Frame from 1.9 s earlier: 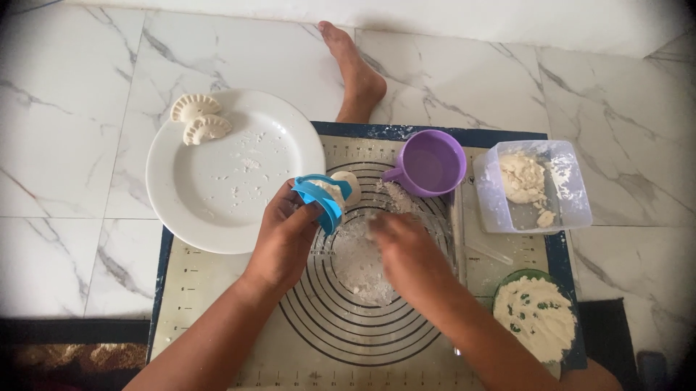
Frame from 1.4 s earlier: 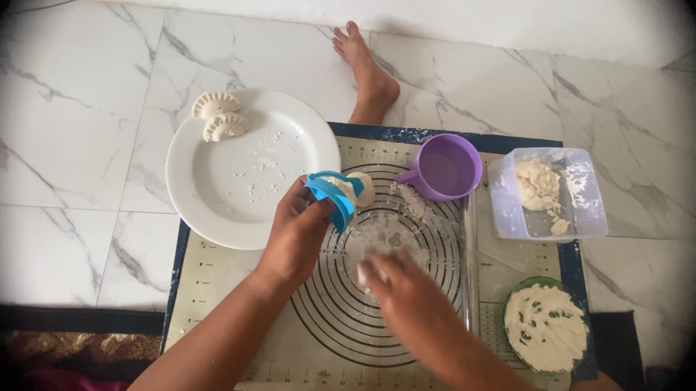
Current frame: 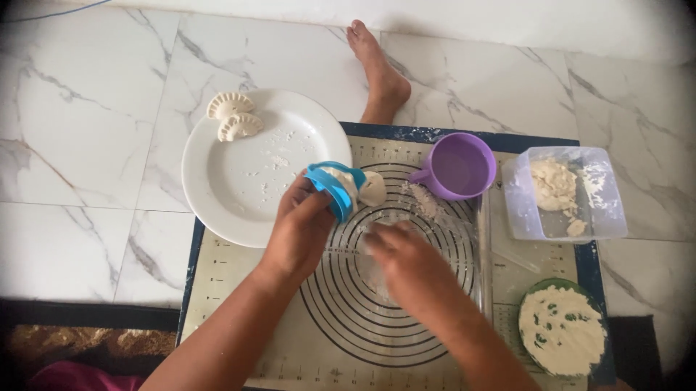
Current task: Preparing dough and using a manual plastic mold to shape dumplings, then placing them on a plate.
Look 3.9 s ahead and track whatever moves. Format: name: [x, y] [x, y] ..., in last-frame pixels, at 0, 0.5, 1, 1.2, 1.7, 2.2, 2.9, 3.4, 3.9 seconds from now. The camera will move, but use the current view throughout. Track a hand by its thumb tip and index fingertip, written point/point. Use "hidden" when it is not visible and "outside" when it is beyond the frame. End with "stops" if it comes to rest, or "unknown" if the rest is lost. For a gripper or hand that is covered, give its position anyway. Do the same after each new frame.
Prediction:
blue plastic dumpling mold: [335, 188] [363, 214] [376, 232] [376, 229] [374, 225] [366, 212] [344, 197] stops
crimped dumpling: [344, 181] [371, 213] hidden hidden hidden [371, 204] [352, 194] stops
small lump of dough scraps: hidden [393, 236] hidden hidden hidden [392, 230] [373, 235] [384, 268] [394, 302]
left hand: [327, 191]/[336, 170] [355, 225]/[364, 205] [374, 240]/[382, 213] [375, 236]/[382, 210] [376, 228]/[382, 210] [361, 213]/[372, 195] [332, 201]/[342, 184] [332, 196]/[339, 182] [334, 205]/[343, 186]
right hand: [387, 252]/[359, 235] [384, 260]/[408, 225] [386, 262]/[388, 206] [386, 258]/[389, 208] [391, 251]/[388, 212] [391, 242]/[391, 225] [379, 261]/[384, 211] [386, 243]/[369, 229] [412, 326]/[398, 290]

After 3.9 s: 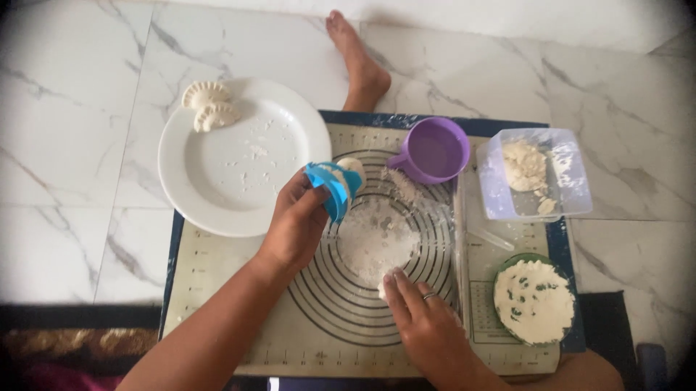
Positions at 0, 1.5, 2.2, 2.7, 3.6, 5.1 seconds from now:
blue plastic dumpling mold: [332, 188] [330, 185] [331, 187] [327, 186] [360, 223] [357, 204]
crimped dumpling: [339, 179] [337, 177] [339, 179] [336, 181] hidden [363, 198]
small lump of dough scraps: [385, 288] [368, 267] [392, 261] [411, 228] [379, 216] hidden
left hand: [324, 194]/[333, 175] [322, 191]/[328, 174] [322, 192]/[330, 177] [322, 186]/[328, 169] [357, 235]/[368, 210] [348, 201]/[357, 192]
right hand: [403, 310]/[388, 276] [376, 279]/[366, 254] [401, 274]/[393, 250] [414, 237]/[408, 213] [386, 234]/[374, 200] [380, 229]/[377, 212]

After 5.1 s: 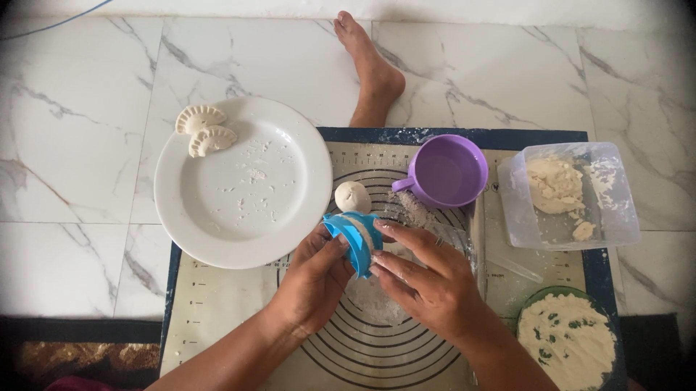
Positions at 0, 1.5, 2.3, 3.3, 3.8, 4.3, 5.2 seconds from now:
blue plastic dumpling mold: [356, 240] [335, 225] [362, 247] [378, 233] [376, 231] [382, 233] [378, 236]
crimped dumpling: [362, 232] [345, 222] [367, 246] [377, 236] [376, 236] [371, 239] [361, 237]
left hand: [344, 239]/[357, 223] [322, 224]/[336, 211] [353, 257]/[368, 233] [372, 267]/[369, 254] [367, 264]/[366, 248] [347, 249]/[362, 233] [334, 234]/[356, 223]
right hand: [380, 273]/[375, 256] [404, 267]/[398, 251] [392, 278]/[391, 228] [388, 263]/[393, 221] [393, 258]/[395, 221] [420, 245]/[415, 213] [370, 284]/[384, 218]

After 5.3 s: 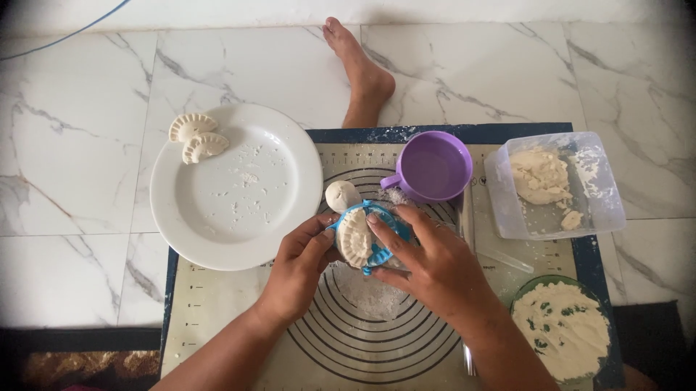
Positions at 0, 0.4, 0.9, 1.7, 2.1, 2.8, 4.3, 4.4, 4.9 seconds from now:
blue plastic dumpling mold: [370, 234] [369, 237] [367, 234] [367, 232] [365, 229] [338, 208] [374, 225] stops
crimped dumpling: [355, 237] [355, 239] [354, 236] [353, 234] [350, 230] [322, 213] [380, 243] [383, 246] [384, 250]
left hand: [328, 234]/[350, 223] [329, 234]/[352, 224] [331, 233]/[353, 224] [329, 233]/[350, 222] [325, 231]/[344, 220] [295, 220]/[316, 204] [364, 274]/[361, 252] stops
right hand: [373, 275]/[373, 218] [380, 273]/[378, 227] [382, 271]/[381, 228] [381, 268]/[385, 233] [385, 263]/[387, 239] [391, 269]/[386, 243] [371, 267]/[378, 233] stops

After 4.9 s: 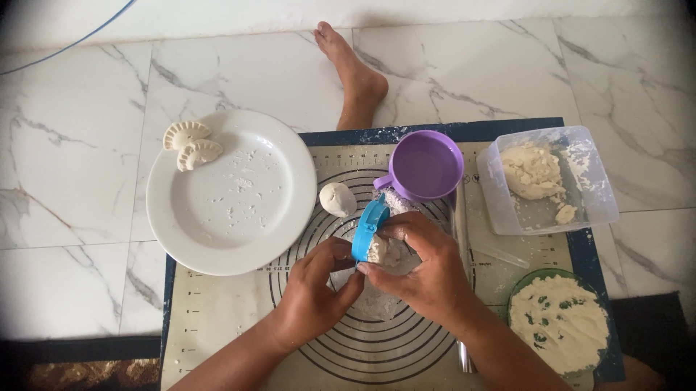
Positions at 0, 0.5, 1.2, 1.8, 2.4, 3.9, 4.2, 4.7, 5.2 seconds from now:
blue plastic dumpling mold: [370, 227] [368, 227] [367, 228] [367, 227] [366, 226] [77, 166] [57, 170] [71, 167] [191, 159]
crimped dumpling: [378, 249] [379, 247] [378, 248] [378, 249] [376, 250] [273, 195] [199, 174] stops
left hand: [360, 278]/[357, 256] [360, 277]/[359, 256] [360, 274]/[356, 255] [358, 274]/[353, 254] [358, 272]/[353, 248] [84, 191]/[81, 187] [65, 194]/[65, 194] [81, 194]/[78, 194] [195, 193]/[190, 184]
right hand: [368, 269]/[374, 236] [361, 270]/[371, 235] [360, 270]/[370, 234] [365, 272]/[371, 237] [368, 275]/[378, 241] [281, 215]/[288, 192] [211, 177]/[212, 160] [220, 170]/[206, 147] [375, 276]/[369, 227]

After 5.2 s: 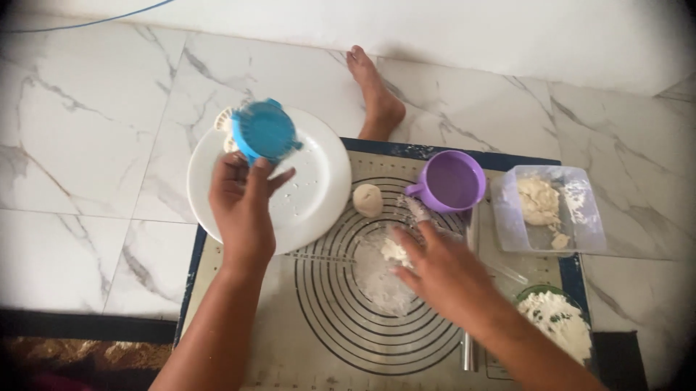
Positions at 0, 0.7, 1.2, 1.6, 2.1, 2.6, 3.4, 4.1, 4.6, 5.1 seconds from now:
blue plastic dumpling mold: [264, 131] [319, 152] [324, 154] [326, 152] [327, 155] [336, 162] [333, 163] [335, 164] [367, 202] [376, 195]
translucent plastic knife: [496, 268] [496, 268] [496, 268] [496, 268] [496, 268] [475, 245] [479, 244] [511, 269] [488, 226] [422, 203]
steel rolling pin: [471, 287] [471, 287] [471, 287] [471, 287] [471, 287] [471, 287] [466, 278] [439, 267] stops
left hand: [262, 163]/[257, 154] [308, 179]/[305, 169] [312, 181]/[310, 170] [314, 179]/[313, 168] [311, 182]/[311, 175] [309, 185]/[314, 175] [307, 184]/[310, 174] [307, 185]/[312, 176] [337, 200]/[349, 189] [354, 207]/[362, 203]
right hand: [396, 265]/[393, 221] [385, 245]/[394, 237] [382, 264]/[390, 260] [436, 264]/[433, 243] [498, 269]/[494, 248] [499, 278]/[498, 254] [505, 278]/[508, 252] [539, 305]/[535, 279] [499, 276]/[491, 216] [422, 234]/[414, 220]

